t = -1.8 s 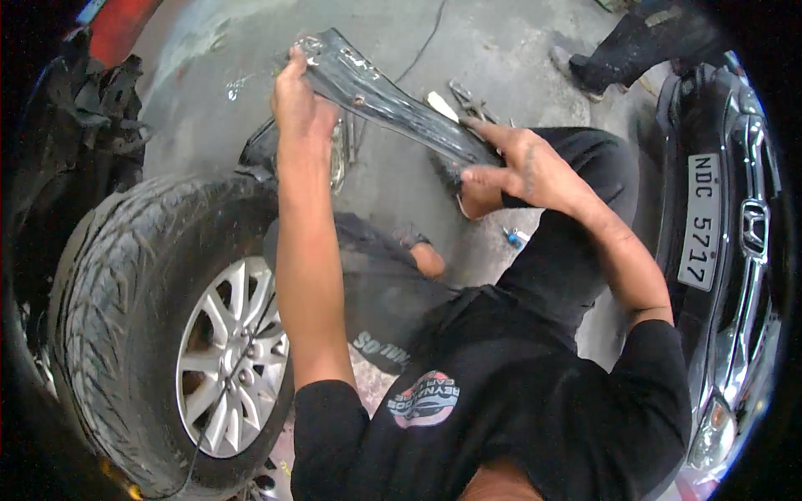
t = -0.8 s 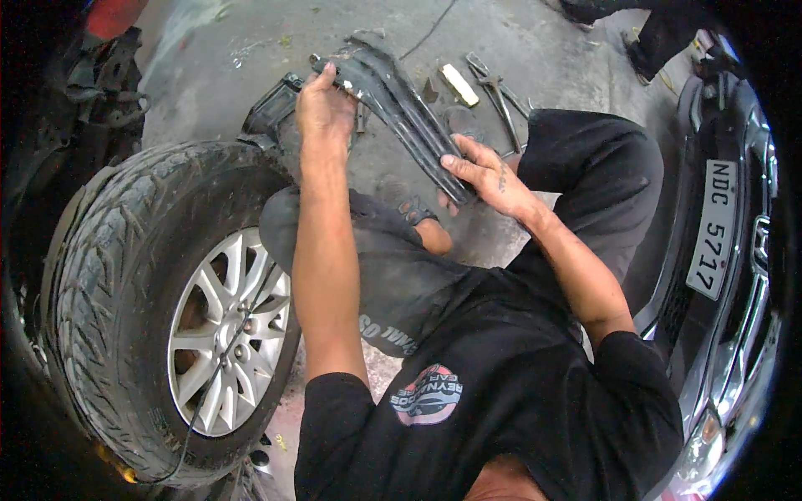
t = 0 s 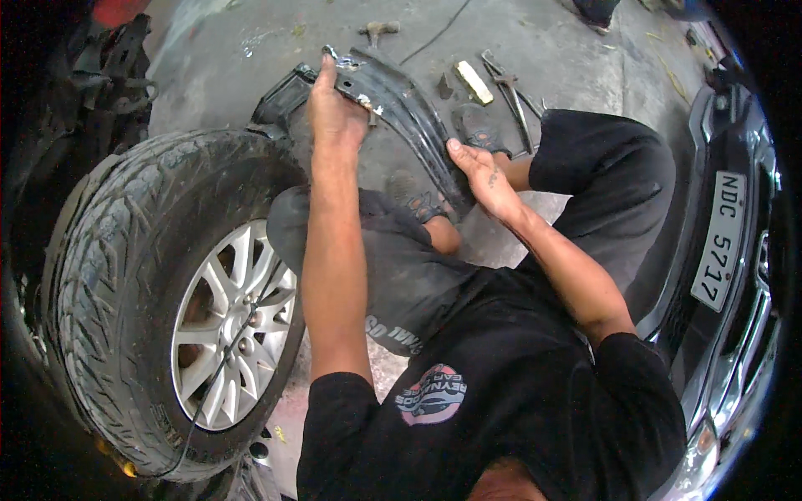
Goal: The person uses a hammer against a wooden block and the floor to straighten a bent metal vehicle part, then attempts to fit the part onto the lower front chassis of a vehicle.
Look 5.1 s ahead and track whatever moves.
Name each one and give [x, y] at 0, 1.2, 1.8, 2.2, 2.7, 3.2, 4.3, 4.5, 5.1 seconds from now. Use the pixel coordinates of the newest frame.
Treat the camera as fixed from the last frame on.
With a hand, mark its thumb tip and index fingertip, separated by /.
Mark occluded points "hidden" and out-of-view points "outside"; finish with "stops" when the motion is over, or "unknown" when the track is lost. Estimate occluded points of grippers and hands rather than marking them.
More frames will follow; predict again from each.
curved black metal bracket: [407, 115] [401, 114] [392, 108] [392, 106] [397, 103] [402, 95] [408, 96] stops
left hand: [326, 54]/[351, 48] [314, 55]/[355, 41] [311, 51]/[356, 43] [293, 57]/[341, 33] [299, 52]/[347, 35] [324, 54]/[354, 38] [351, 61]/[352, 55] stops
right hand: [452, 140]/[436, 160] [446, 144]/[436, 163] [443, 150]/[432, 165] [444, 152]/[434, 169] [445, 152]/[445, 169] [448, 147]/[444, 164] [437, 159]/[434, 158] [436, 167]/[433, 161] [442, 168]/[442, 163]

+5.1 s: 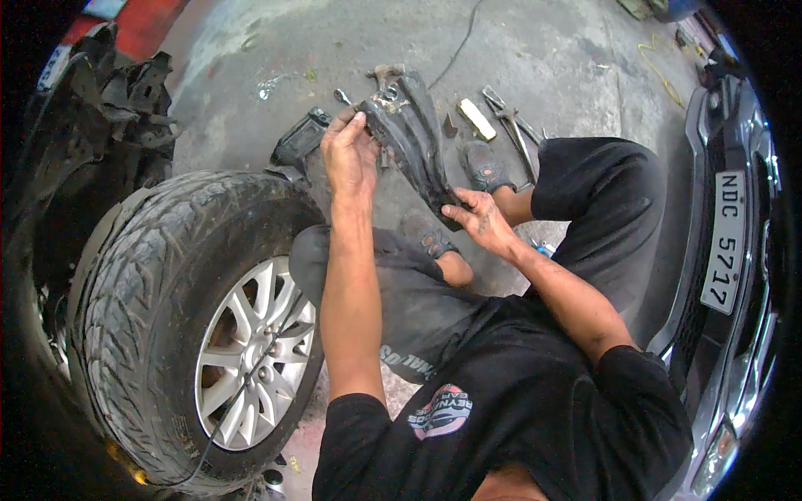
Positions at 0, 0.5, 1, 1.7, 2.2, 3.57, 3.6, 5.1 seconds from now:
curved black metal bracket: [414, 144] [406, 154] [418, 141] [433, 173] [422, 179] [478, 53] [471, 59] outside
left hand: [360, 111]/[360, 103] [367, 98]/[373, 84] [365, 108]/[366, 90] [370, 111]/[375, 95] [349, 108]/[351, 95] [398, 148]/[390, 137] [395, 154]/[386, 145] outside/[328, 4]
right hand: [448, 207]/[448, 202] [459, 211]/[435, 176] [458, 217]/[445, 163] [456, 213]/[456, 167] [450, 226]/[451, 195] [500, 58]/[496, 63] [491, 59]/[486, 63] [600, 2]/[593, 3]

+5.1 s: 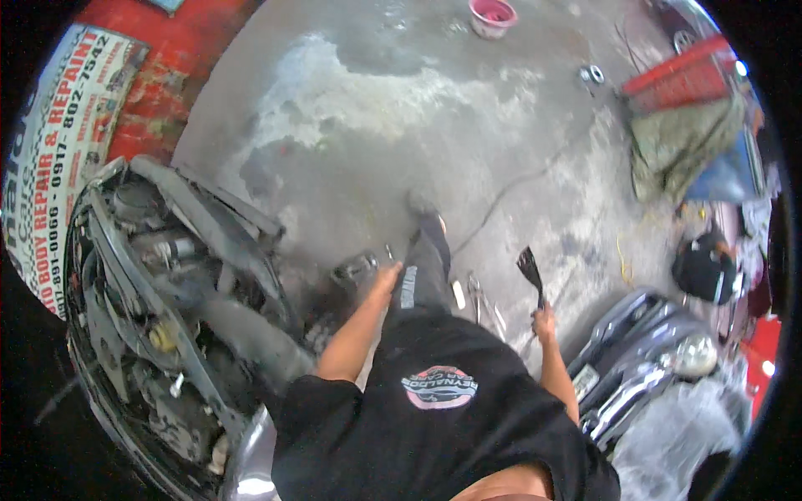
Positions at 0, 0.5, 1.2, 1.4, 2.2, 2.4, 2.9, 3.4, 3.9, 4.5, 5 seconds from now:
curved black metal bracket: [535, 278] [515, 192] [302, 33] [267, 50] [211, 58] [209, 50] [207, 50] [210, 54] [221, 83] [217, 120] [199, 121]
left hand: [413, 257]/[414, 259] [363, 184]/[363, 187] [281, 122]/[285, 126] [265, 120]/[271, 122] [211, 98]/[216, 102] [209, 77]/[211, 82] [219, 54]/[218, 58] [237, 56]/[236, 58] [224, 65]/[227, 66] [182, 161]/[182, 166] [185, 166]/[186, 168]
right hand: [547, 311]/[550, 300] [528, 204]/[528, 203] [320, 24]/[318, 29] [283, 34]/[276, 39] [221, 38]/[215, 49] [217, 31]/[212, 41] [211, 30]/[211, 39] [214, 28]/[210, 39] [223, 64]/[224, 73] [220, 105]/[217, 113] [208, 107]/[202, 113]

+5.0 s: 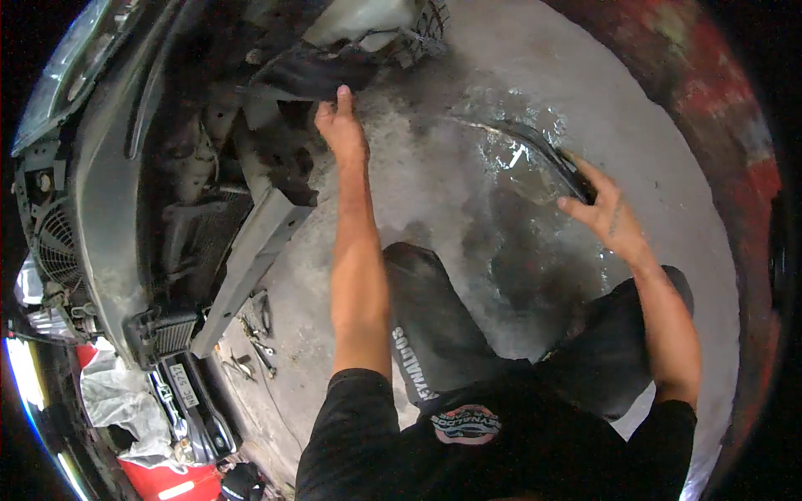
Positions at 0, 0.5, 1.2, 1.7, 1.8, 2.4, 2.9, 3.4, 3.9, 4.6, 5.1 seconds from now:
curved black metal bracket: [531, 139] [460, 148] [305, 94] [302, 89] [298, 91] [299, 88] [299, 84] [298, 83] [303, 96] [392, 178] [404, 159]
left hand: [347, 84]/[347, 84] [433, 153]/[441, 146] [306, 112]/[303, 109] [305, 103]/[295, 97] [304, 103]/[294, 97] [305, 102]/[295, 99] [305, 101]/[299, 98] [299, 101]/[287, 101] [298, 112]/[284, 102] [335, 137]/[359, 111] [343, 167]/[365, 141]
right hand: [567, 201]/[569, 154] [524, 213]/[520, 148] [526, 203]/[519, 173] [531, 210]/[521, 182] [533, 210]/[522, 182] [537, 212]/[527, 184] [538, 210]/[527, 183] [536, 211]/[524, 186] [538, 210]/[526, 185] [511, 232]/[491, 198] [510, 191]/[501, 176]

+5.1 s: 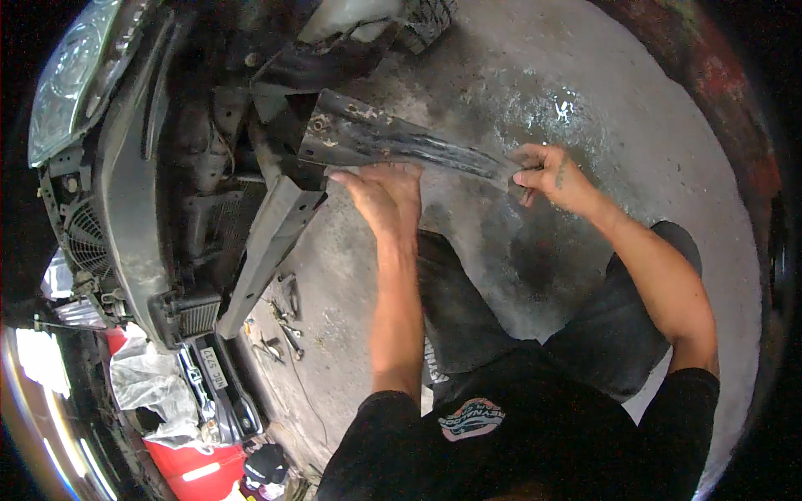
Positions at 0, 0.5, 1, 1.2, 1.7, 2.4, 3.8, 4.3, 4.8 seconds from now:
curved black metal bracket: [407, 143] [370, 123] [400, 131] [430, 141] [446, 142] [448, 151] [478, 154] [510, 165] [528, 158]
left hand: [346, 154]/[367, 128] [359, 132]/[350, 120] [375, 138]/[378, 124] [401, 141]/[410, 130] [433, 146]/[442, 132] [395, 146]/[425, 123] [409, 140]/[421, 142] [340, 93]/[338, 86] [357, 90]/[348, 76]
right hand: [518, 171]/[509, 156] [515, 179]/[504, 150] [511, 188]/[500, 164] [517, 201]/[501, 173] [529, 194]/[502, 150] [533, 183]/[517, 145] [527, 175]/[516, 158] [549, 172]/[545, 160] [572, 176]/[570, 164]

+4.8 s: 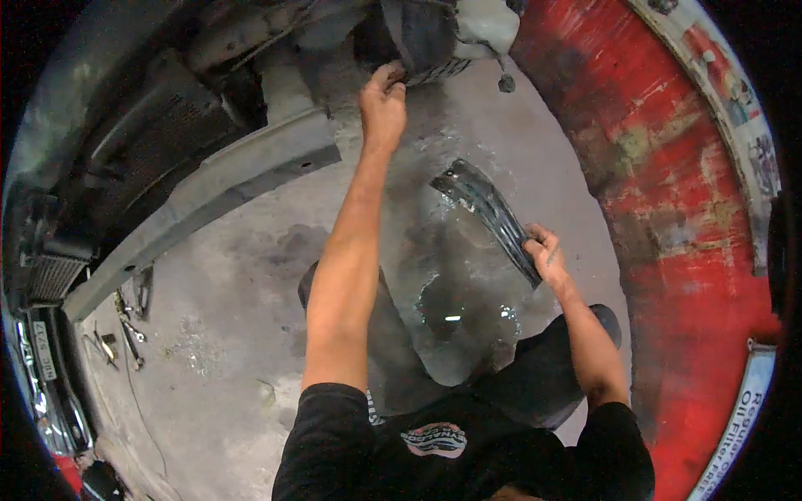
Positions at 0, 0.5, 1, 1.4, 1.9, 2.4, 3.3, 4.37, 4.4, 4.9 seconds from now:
curved black metal bracket: [493, 215] [500, 233] [511, 201] [513, 202] [513, 207] [506, 204] [508, 197] [509, 197] [505, 199] [480, 195]
left hand: [403, 79]/[402, 62] [427, 89]/[438, 70] [447, 87]/[453, 69] [450, 91]/[456, 72] [443, 92]/[441, 71] [435, 90]/[431, 69] [413, 61]/[407, 61] [402, 48]/[409, 44] [402, 52]/[408, 47] [400, 58]/[395, 47]
right hand: [530, 241]/[526, 231] [509, 275]/[510, 252] [526, 263]/[535, 237] [528, 256]/[530, 233] [527, 249]/[526, 232] [521, 242]/[522, 226] [513, 241]/[518, 223] [521, 255]/[518, 237] [518, 257]/[514, 238] [503, 254]/[498, 236]

